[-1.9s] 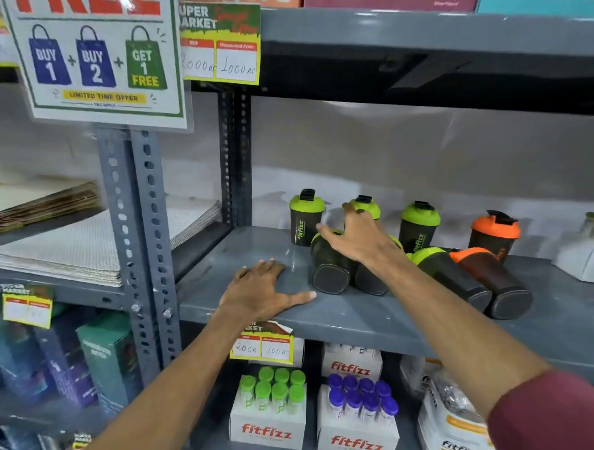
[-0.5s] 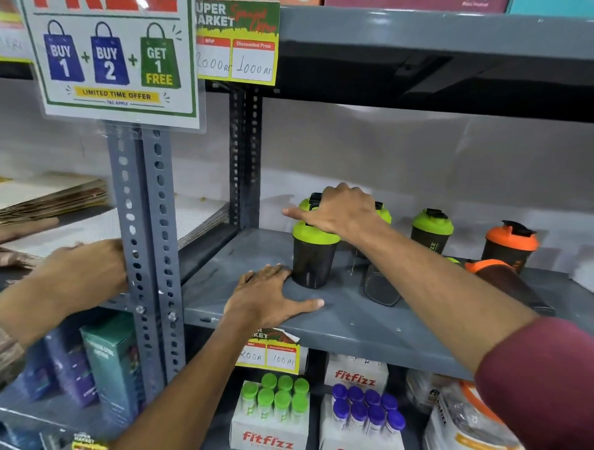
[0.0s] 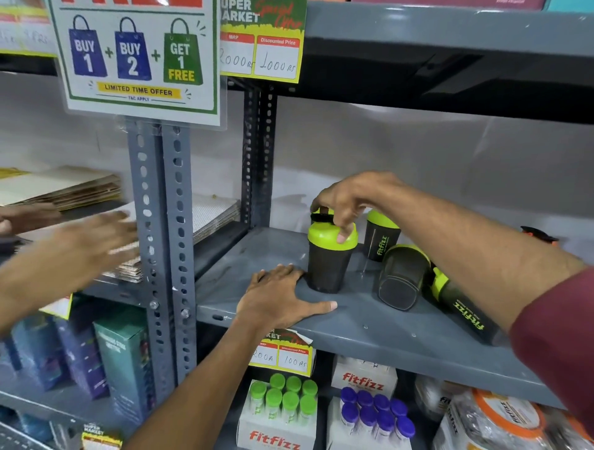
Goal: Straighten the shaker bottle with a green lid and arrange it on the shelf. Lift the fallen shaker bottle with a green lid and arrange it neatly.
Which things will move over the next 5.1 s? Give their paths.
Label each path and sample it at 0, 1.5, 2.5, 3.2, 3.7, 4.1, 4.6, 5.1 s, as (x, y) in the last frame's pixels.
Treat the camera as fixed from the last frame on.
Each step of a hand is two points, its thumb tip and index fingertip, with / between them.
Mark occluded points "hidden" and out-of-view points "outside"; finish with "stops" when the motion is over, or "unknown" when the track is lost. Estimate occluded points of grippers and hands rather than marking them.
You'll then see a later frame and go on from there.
black shaker bottle with green lid: (403, 276) (398, 273) (400, 261) (395, 261) stops
black shaker bottle with green lid: (464, 307) (464, 307) (464, 307) (464, 307) (476, 304) (480, 290) (469, 279) (461, 276)
left hand: (335, 303)/(307, 272) (417, 321)/(376, 297) (414, 318)/(378, 299) (413, 319)/(379, 301) (412, 317)/(383, 304) (462, 337)/(427, 328) (455, 337)/(424, 321) (452, 338)/(421, 321)
right hand: (343, 242)/(323, 215) (396, 243)/(425, 247) (400, 271)/(408, 228) (397, 229)/(397, 223) (430, 273)/(463, 273) (439, 278)/(456, 230) (456, 281)/(474, 238) (477, 238)/(467, 237)

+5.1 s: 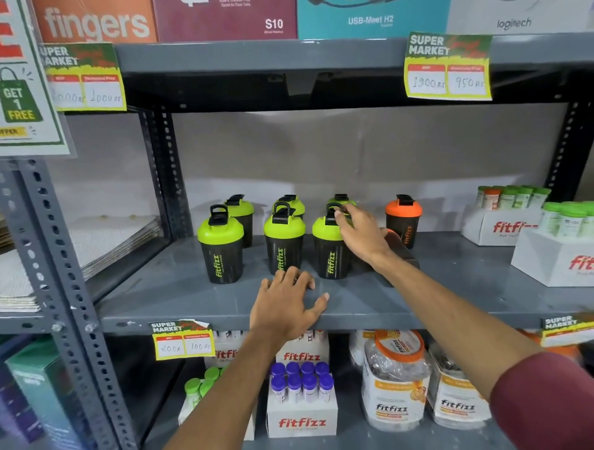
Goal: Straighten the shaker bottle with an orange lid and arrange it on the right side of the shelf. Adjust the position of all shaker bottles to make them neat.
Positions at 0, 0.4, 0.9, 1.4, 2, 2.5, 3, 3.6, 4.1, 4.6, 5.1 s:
black shaker bottle with green lid: (331, 244) (335, 244) (335, 244) (335, 244) (335, 244) (335, 244) (333, 241) (343, 241) (349, 241) stops
black shaker bottle with orange lid: (397, 252) (389, 257) (395, 248) (410, 246) (411, 246) (414, 244) (414, 243) (419, 240) stops
left hand: (324, 295)/(308, 288) (337, 299)/(323, 289) (391, 289)/(375, 280) (391, 290)/(375, 279) (390, 291)/(376, 279) (383, 276)/(355, 265) (356, 261)/(309, 256) (363, 257)/(323, 252) (369, 261)/(330, 250) (248, 257)/(198, 259) (248, 260)/(197, 257)
right hand: (338, 211)/(338, 212) (387, 214)/(397, 211) (392, 240)/(408, 227) (411, 265)/(423, 226) (416, 208)/(410, 207) (440, 205)/(438, 203) (396, 255)/(439, 245) (400, 260)/(436, 252) (399, 271)/(451, 247) (324, 264)/(352, 241) (260, 256)/(307, 244)

